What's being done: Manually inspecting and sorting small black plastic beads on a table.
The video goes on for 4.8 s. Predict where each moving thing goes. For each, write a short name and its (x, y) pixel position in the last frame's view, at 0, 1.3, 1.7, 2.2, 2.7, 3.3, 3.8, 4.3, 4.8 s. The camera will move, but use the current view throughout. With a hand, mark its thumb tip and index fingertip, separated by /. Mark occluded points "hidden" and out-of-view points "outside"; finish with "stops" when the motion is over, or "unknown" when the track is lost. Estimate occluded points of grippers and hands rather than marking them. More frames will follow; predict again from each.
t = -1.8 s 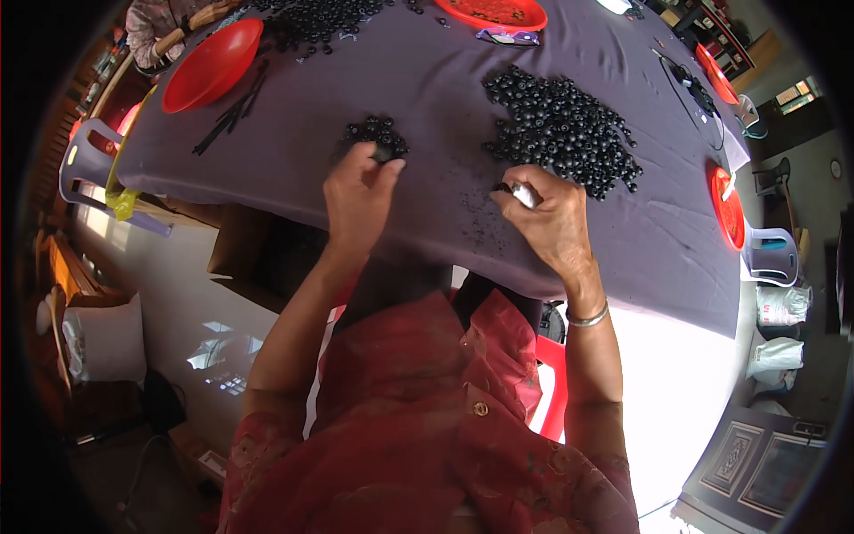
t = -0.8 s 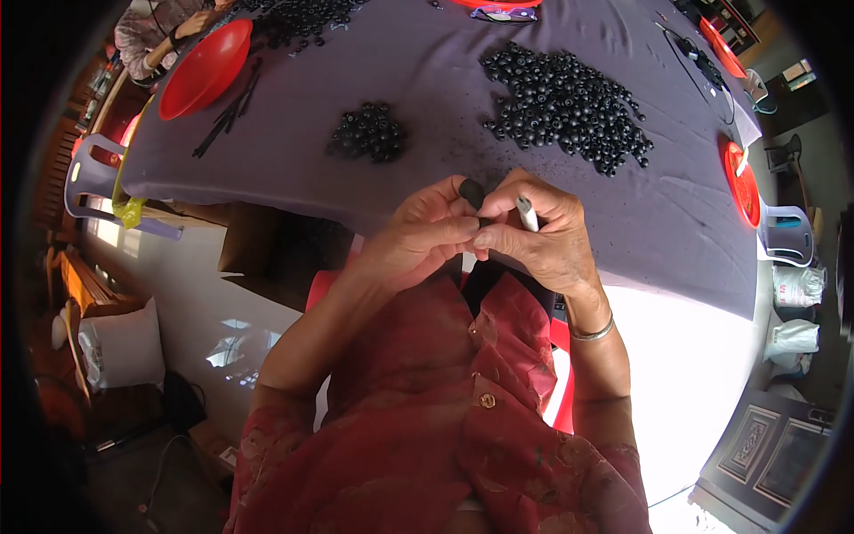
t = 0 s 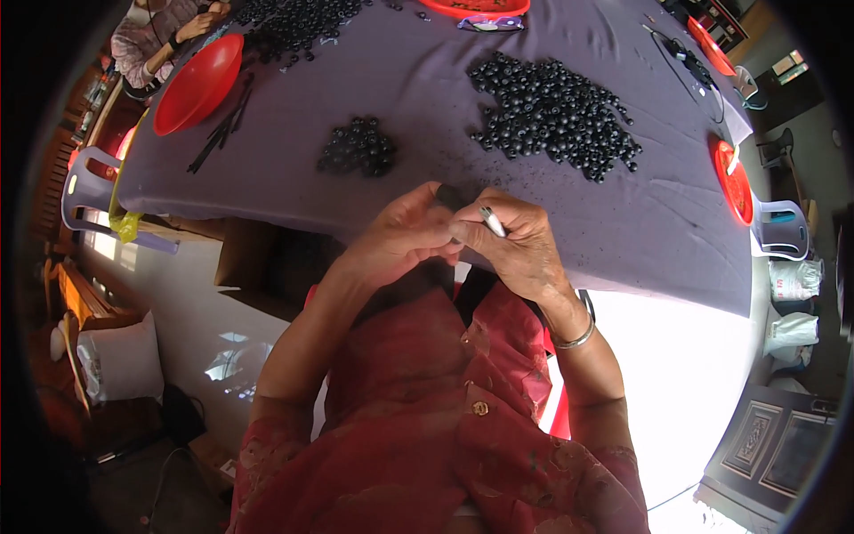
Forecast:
small craft knife with white and blue handle: (494, 223) (527, 231) (522, 233) (519, 221) (490, 235) (542, 172) (496, 231) (546, 199) (550, 196)
black plastic bead: (455, 235) (478, 225) (475, 235) (464, 224) (463, 222) (495, 257) (467, 231) hidden hidden
left hand: (450, 227)/(453, 199) (466, 221)/(470, 206) (466, 230)/(467, 214) (454, 215)/(457, 205) (449, 210)/(453, 207) (479, 248)/(482, 245) (457, 221)/(460, 221) (407, 170)/(403, 161) (409, 158)/(384, 113)
right hand: (455, 233)/(456, 228) (479, 238)/(481, 216) (468, 247)/(476, 230) (498, 224)/(500, 208) (468, 248)/(477, 218) (531, 169)/(529, 166) (469, 237)/(479, 232) (536, 198)/(550, 202) (543, 198)/(553, 200)

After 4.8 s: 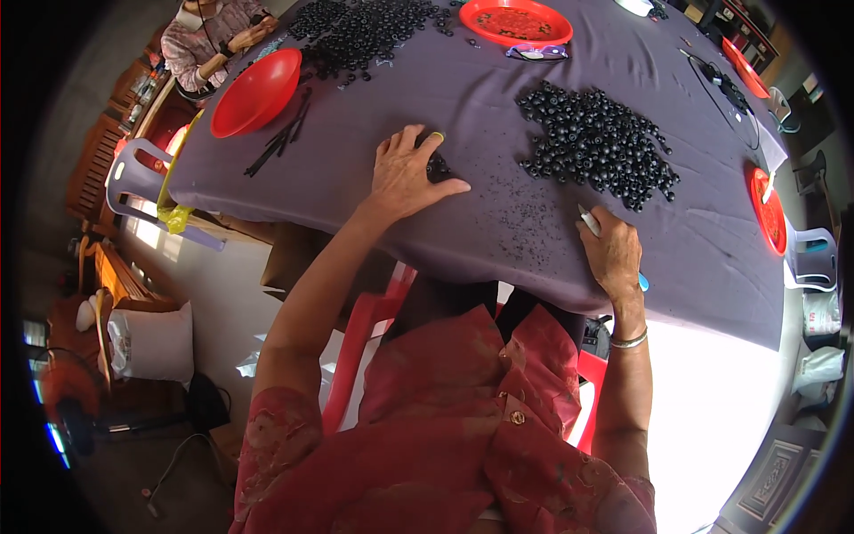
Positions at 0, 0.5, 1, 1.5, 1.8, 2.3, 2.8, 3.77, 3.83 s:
small craft knife with white and blue handle: (591, 223) (590, 221) (592, 221) (593, 221) (594, 221) (595, 221) (609, 153) (601, 182) (597, 189)
small heap of black beads: (427, 164) (422, 159) (422, 156) (329, 189) (272, 233) hidden hidden hidden hidden
left hand: (460, 181)/(439, 136) (456, 171)/(446, 147) (453, 167)/(448, 151) (354, 183)/(343, 172) (291, 218)/(278, 211) (272, 223)/(263, 206) (409, 188)/(403, 168) (499, 177)/(500, 155) (501, 176)/(501, 158)
right hand: (584, 225)/(594, 227) (584, 223)/(595, 224) (586, 222)/(597, 225) (587, 221)/(598, 221) (587, 220)/(596, 221) (586, 219)/(599, 218) (593, 156)/(605, 139) (584, 184)/(591, 177) (583, 191)/(590, 181)

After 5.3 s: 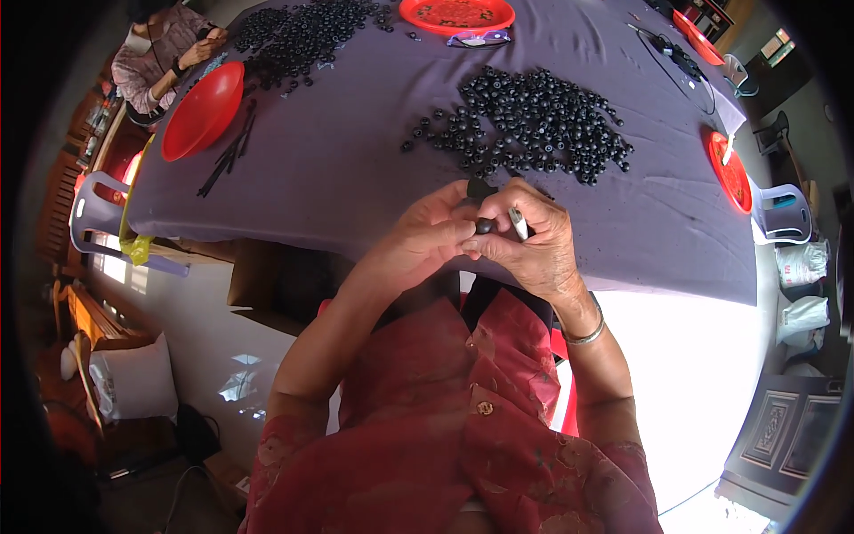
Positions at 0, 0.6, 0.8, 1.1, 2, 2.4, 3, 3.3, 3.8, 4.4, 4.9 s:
small craft knife with white and blue handle: (519, 224) (522, 233) (522, 232) (530, 213) (498, 226) (551, 181) (503, 224) (550, 197) (553, 195) (545, 234) (533, 236)
black plastic bead: (484, 226) (485, 228) (484, 228) (484, 229) (468, 211) (479, 217) (471, 226) (441, 203) (418, 193) (375, 177) (375, 177)
left hand: (471, 218)/(484, 190) (473, 228)/(486, 207) (474, 227)/(483, 208) (474, 225)/(481, 210) (455, 207)/(452, 200) (472, 215)/(471, 211) (465, 228)/(477, 202) (446, 212)/(444, 193) (369, 165)/(358, 152) (487, 226)/(495, 203) (481, 229)/(486, 203)
right hand: (468, 239)/(486, 221) (475, 244)/(488, 221) (477, 243)/(488, 223) (487, 224)/(487, 224) (474, 233)/(479, 213) (543, 176)/(535, 176) (471, 220)/(470, 228) (538, 198)/(551, 195) (547, 202)/(547, 188) (489, 246)/(495, 219) (479, 248)/(492, 223)

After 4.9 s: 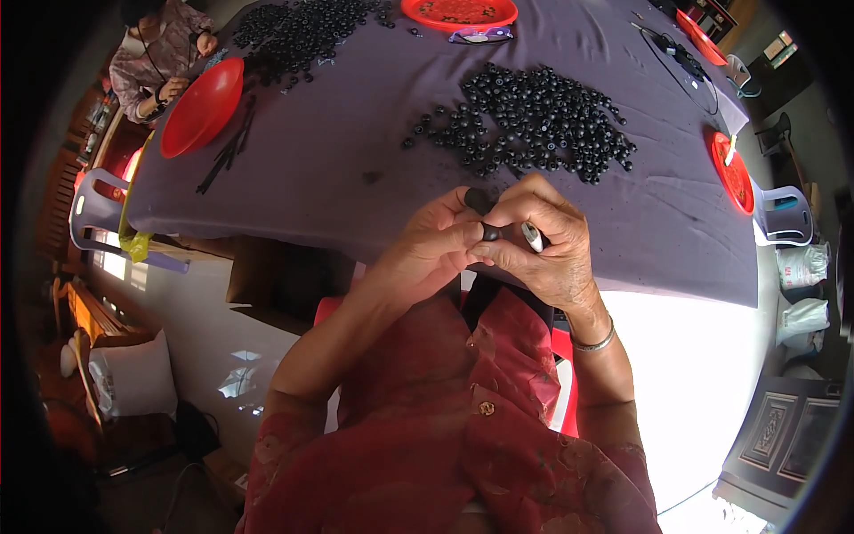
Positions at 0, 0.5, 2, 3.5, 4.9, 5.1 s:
small craft knife with white and blue handle: (532, 236) (537, 206) (556, 185) (503, 245) (480, 242) (481, 241)
black plastic bead: (490, 232) (477, 214) (399, 177) (372, 164) stops
black plastic bead: hidden hidden hidden (473, 240) (450, 225) (449, 227)
left hand: (480, 229)/(485, 202) (463, 213)/(471, 196) (408, 182)/(405, 177) (462, 233)/(467, 226) (440, 221)/(438, 208) (438, 224)/(437, 209)
right hand: (478, 249)/(491, 223) (507, 217)/(507, 195) (540, 187)/(548, 189) (463, 256)/(470, 231) (462, 250)/(470, 225) (460, 255)/(467, 232)

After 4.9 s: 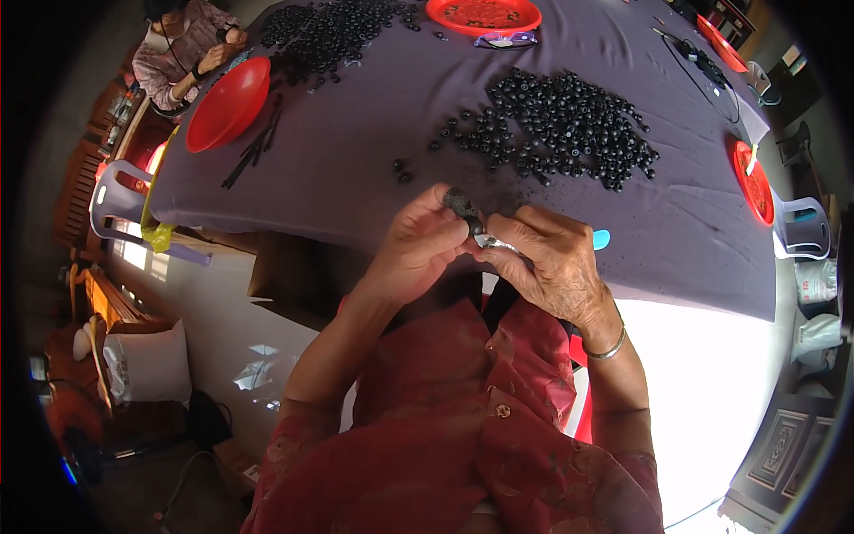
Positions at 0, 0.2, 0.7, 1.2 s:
small craft knife with white and blue handle: (504, 246) (505, 245) (545, 186) (523, 242)
black plastic bead: (475, 228) (474, 230) (520, 286) (488, 242)
left hand: (465, 224)/(464, 211) (463, 226)/(463, 212) (499, 267)/(499, 260) (485, 238)/(483, 224)
right hand: (486, 253)/(495, 229) (484, 258)/(491, 235) (534, 191)/(531, 184) (484, 248)/(490, 239)

